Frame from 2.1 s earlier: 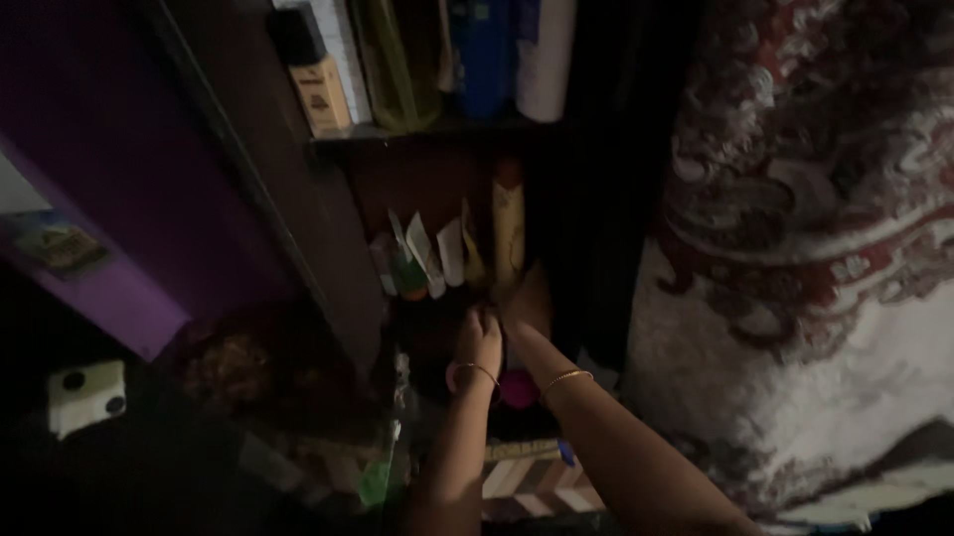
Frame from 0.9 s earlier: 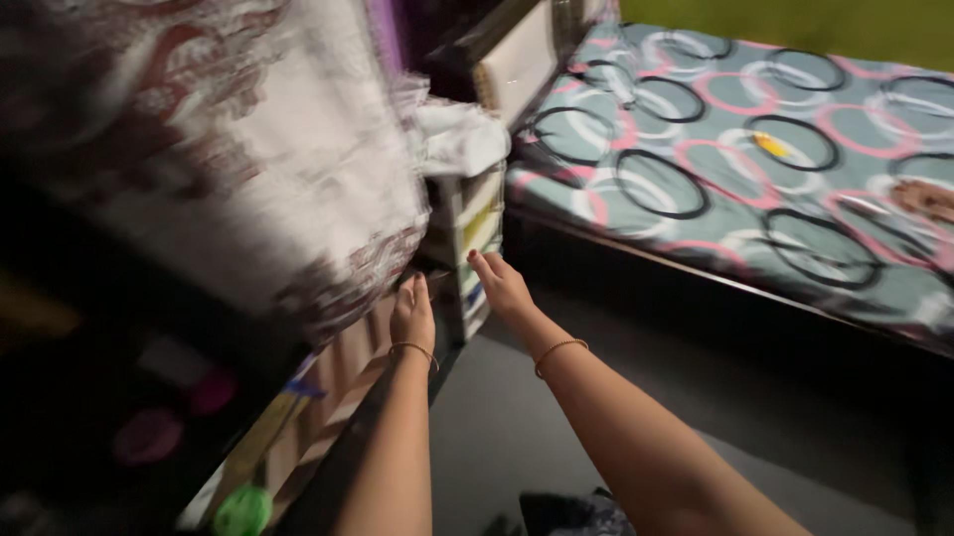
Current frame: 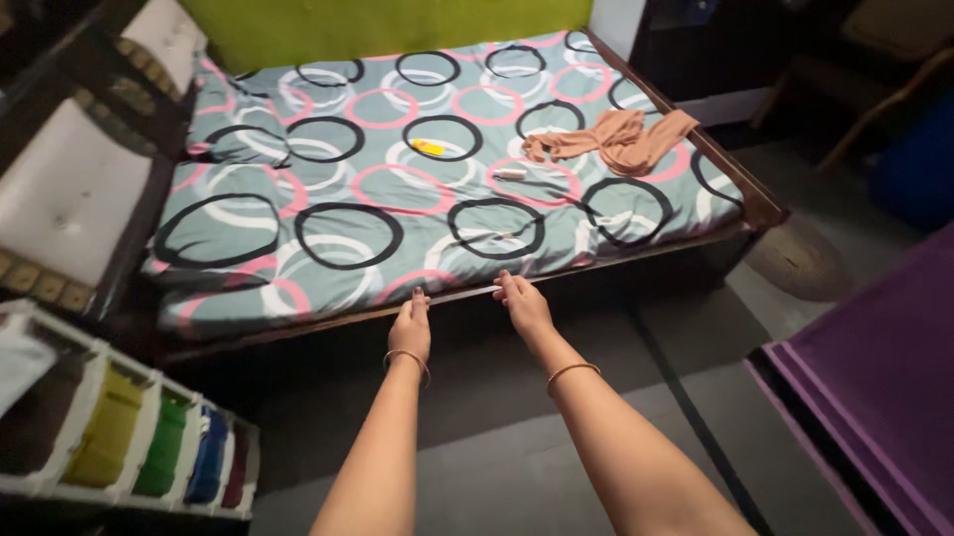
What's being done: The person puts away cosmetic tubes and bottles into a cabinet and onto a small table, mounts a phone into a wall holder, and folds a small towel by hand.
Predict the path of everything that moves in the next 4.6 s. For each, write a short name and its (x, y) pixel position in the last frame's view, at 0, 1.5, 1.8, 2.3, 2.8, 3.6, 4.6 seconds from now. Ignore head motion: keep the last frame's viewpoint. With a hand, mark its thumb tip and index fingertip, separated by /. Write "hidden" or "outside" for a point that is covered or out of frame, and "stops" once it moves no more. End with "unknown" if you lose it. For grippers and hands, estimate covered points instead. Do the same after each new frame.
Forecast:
small white bottle: (510, 174) (510, 174) (510, 174) (524, 192) (522, 201) (522, 198) (492, 102)
left hand: (417, 290)/(426, 301) (500, 132)/(503, 150) (503, 124)/(507, 141) (497, 141)/(501, 157) (508, 173)/(502, 184) (522, 150)/(517, 154) (502, 40)/(493, 40)
right hand: (505, 274)/(496, 285) (562, 148)/(559, 157) (557, 149)/(555, 158) (533, 157)/(536, 156) (540, 168)/(535, 163) (529, 169)/(531, 161) (503, 68)/(510, 67)

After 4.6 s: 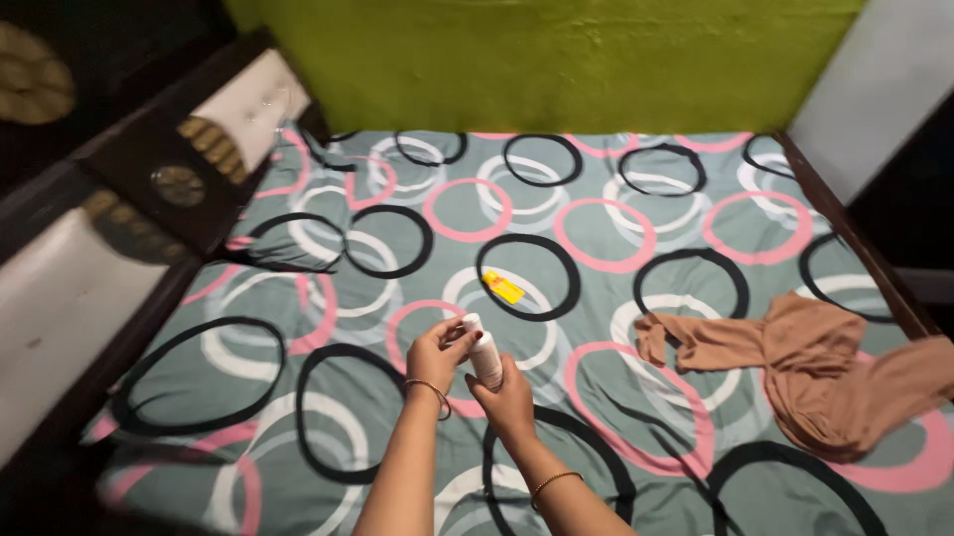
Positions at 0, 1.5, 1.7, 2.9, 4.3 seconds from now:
small white bottle: (483, 351) outside outside hidden hidden
left hand: (476, 331)/(467, 314) outside unknown
right hand: (468, 377)/(489, 367) outside outside unknown

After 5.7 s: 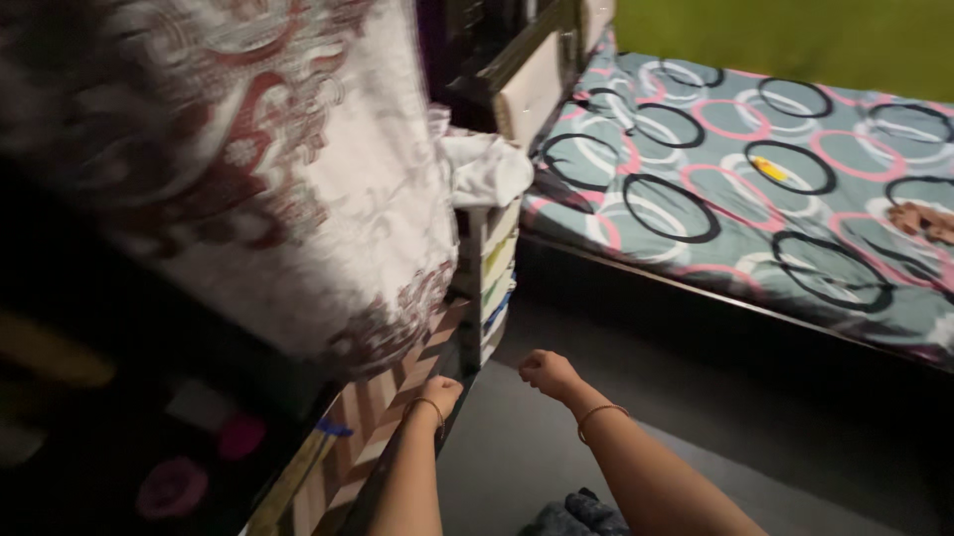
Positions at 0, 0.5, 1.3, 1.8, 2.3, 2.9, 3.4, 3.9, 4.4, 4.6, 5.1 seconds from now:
small white towel: (484, 170) (484, 170) (484, 170) (484, 170) (499, 191) (508, 190) (496, 182) (508, 151) (495, 126) (501, 110) (500, 108)
left hand: (461, 386)/(457, 387) (558, 299)/(555, 300) (620, 192)/(619, 192) (559, 153)/(557, 153) (515, 159)/(501, 143) (521, 167)/(505, 159) (532, 150)/(508, 152) (487, 82)/(479, 95) (459, 50)/(460, 75) (460, 44)/(455, 53) (448, 64)/(432, 64)
right hand: (523, 374)/(521, 369) (631, 287)/(624, 284) (619, 204)/(611, 200) (571, 167)/(566, 165) (546, 168)/(549, 161) (552, 147)/(556, 150) (540, 145)/(543, 149) (544, 88)/(534, 97) (540, 48)/(522, 37) (559, 14)/(537, 8) (563, 7)/(545, 6)

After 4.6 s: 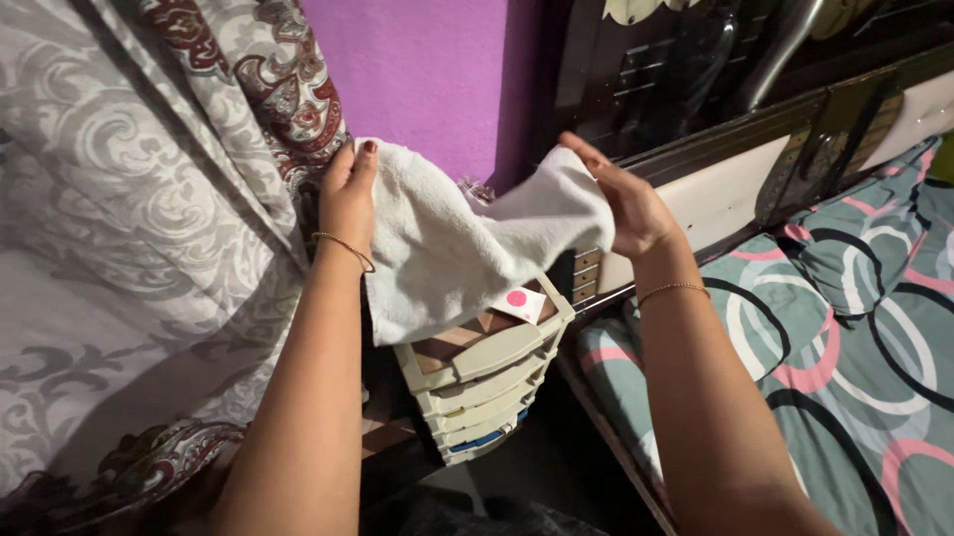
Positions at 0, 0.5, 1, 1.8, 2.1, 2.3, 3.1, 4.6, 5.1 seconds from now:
small white towel: (465, 246) (478, 240) (481, 232) (486, 244) (486, 237) (493, 227) (508, 215) (509, 228) (479, 216)
left hand: (370, 147)/(380, 151) (364, 161)/(354, 146) (363, 158)/(366, 127) (408, 202)/(361, 134) (388, 211)/(379, 149) (380, 196)/(375, 162) (376, 166)/(379, 154) (518, 170)/(510, 72) (469, 145)/(473, 84)
right hand: (588, 176)/(565, 145) (619, 163)/(600, 143) (610, 173)/(605, 124) (595, 194)/(590, 175) (619, 174)/(612, 147) (628, 172)/(624, 123) (660, 148)/(650, 137) (531, 116)/(530, 104) (556, 176)/(569, 171)

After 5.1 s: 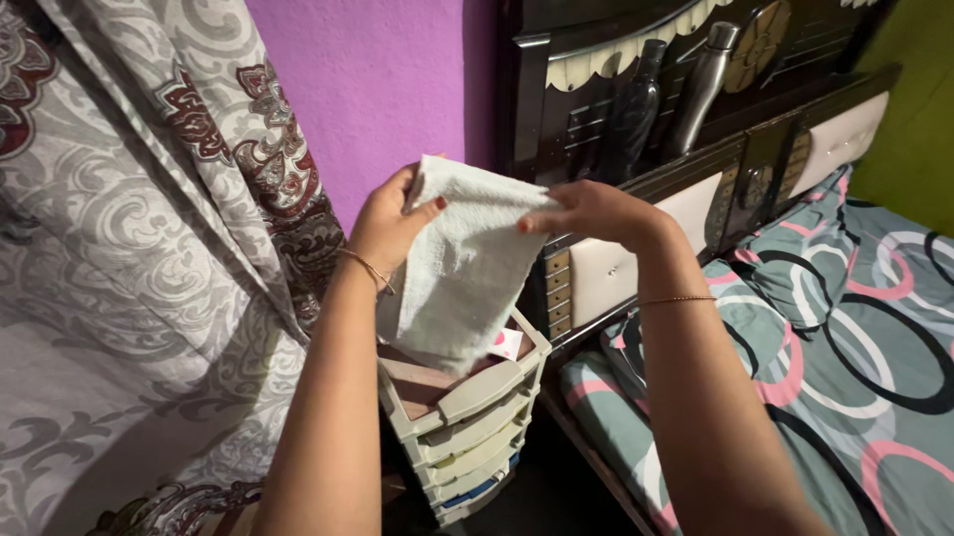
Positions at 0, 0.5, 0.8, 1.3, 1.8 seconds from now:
small white towel: (462, 265) (480, 277) (474, 295) stops
left hand: (444, 206)/(441, 155) (434, 203)/(433, 199) (412, 221)/(417, 229) (436, 314)/(440, 253) (436, 285)/(431, 274)
right hand: (524, 222)/(536, 216) (522, 272)/(515, 248) (522, 257)/(512, 231) (522, 287)/(500, 245) (520, 260)/(512, 254)

